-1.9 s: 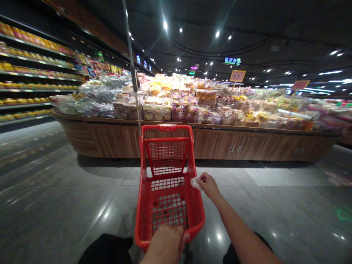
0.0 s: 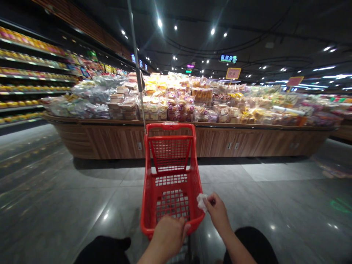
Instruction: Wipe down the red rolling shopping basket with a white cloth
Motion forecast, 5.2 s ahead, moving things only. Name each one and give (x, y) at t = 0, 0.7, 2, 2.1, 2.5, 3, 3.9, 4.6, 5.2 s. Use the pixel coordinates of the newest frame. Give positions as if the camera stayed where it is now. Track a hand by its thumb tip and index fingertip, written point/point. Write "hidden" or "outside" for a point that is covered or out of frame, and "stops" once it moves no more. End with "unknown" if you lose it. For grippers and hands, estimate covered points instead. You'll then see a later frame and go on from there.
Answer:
red shopping cart with white flag: (171, 183) (169, 185) (159, 187) (159, 188) (159, 187) (159, 189) (156, 185) (156, 185) (153, 187)
white cloth: (202, 202) (197, 212) (184, 173) (182, 178) (186, 173) (195, 167) (182, 176) (191, 169) (195, 168)
left hand: (188, 223)/(182, 228) (182, 227)/(176, 232) (167, 213)/(165, 219) (165, 213)/(164, 219) (159, 216)/(159, 219) (152, 217)/(151, 220) (159, 199)/(156, 203) (165, 187)/(161, 191) (178, 177)/(173, 179)
right hand: (205, 200)/(208, 205) (200, 209)/(204, 213) (188, 172)/(190, 174) (185, 177)/(186, 177) (190, 172)/(187, 171) (197, 165)/(193, 163) (187, 173)/(182, 175) (197, 166)/(192, 166) (199, 168)/(193, 167)

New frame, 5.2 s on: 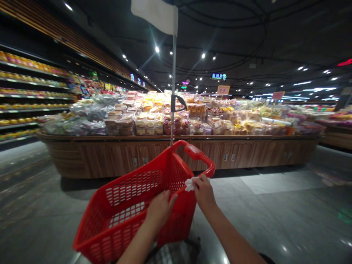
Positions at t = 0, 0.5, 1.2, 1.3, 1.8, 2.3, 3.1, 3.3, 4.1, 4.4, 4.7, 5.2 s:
red shopping cart with white flag: (147, 208) (147, 206) (146, 205) (146, 205) (147, 205) (147, 207) (147, 206) (146, 206) (145, 207) (144, 205) (144, 205) (140, 204)
white cloth: (190, 184) (192, 186) (202, 186) (195, 189) (200, 180) (192, 181) (206, 174) (209, 179) (208, 193) (201, 196) (215, 179) (192, 176)
left hand: (173, 195)/(169, 198) (175, 194)/(171, 199) (173, 194)/(168, 200) (173, 194)/(167, 200) (172, 194)/(167, 200) (170, 197)/(165, 202) (167, 198)/(164, 204) (168, 198)/(164, 204) (164, 201)/(159, 207) (163, 201)/(157, 208) (160, 200)/(155, 207) (183, 195)/(173, 196)
right hand: (195, 184)/(189, 184) (201, 185)/(197, 183) (207, 186)/(204, 188) (203, 188)/(200, 191) (201, 177)/(198, 180) (197, 178)/(193, 182) (209, 177)/(208, 182) (208, 184)/(202, 183) (207, 196)/(204, 197) (203, 199)/(200, 201) (217, 178)/(215, 177) (195, 173)/(193, 174)

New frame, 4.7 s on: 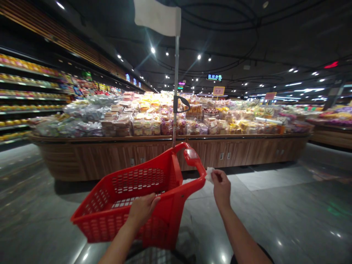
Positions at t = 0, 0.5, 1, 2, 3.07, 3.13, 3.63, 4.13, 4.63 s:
white cloth: (210, 175) (188, 172) (189, 176) (196, 183) (183, 180) (179, 180) (176, 181) (176, 171) (176, 163)
left hand: (158, 197)/(153, 204) (180, 191)/(171, 192) (180, 191)/(170, 194) (174, 194)/(165, 197) (170, 216)/(165, 196) (178, 218)/(173, 196) (183, 203)/(179, 199) (183, 203)/(179, 201) (181, 203)/(178, 202)
right hand: (212, 174)/(210, 173) (192, 170)/(189, 171) (186, 177)/(189, 174) (200, 184)/(198, 186) (185, 175)/(183, 176) (182, 176)/(179, 178) (178, 175)/(176, 178) unknown

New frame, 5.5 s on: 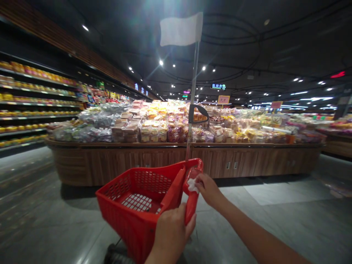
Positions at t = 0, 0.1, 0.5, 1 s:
white cloth: (193, 186) (188, 198) (197, 184) (196, 185)
left hand: (190, 215)/(186, 208) (190, 215)/(186, 208) (192, 217)/(185, 206) (184, 221)/(179, 210)
right hand: (198, 184)/(196, 185) (196, 195)/(194, 196) (201, 187)/(199, 188) (198, 188)/(196, 186)

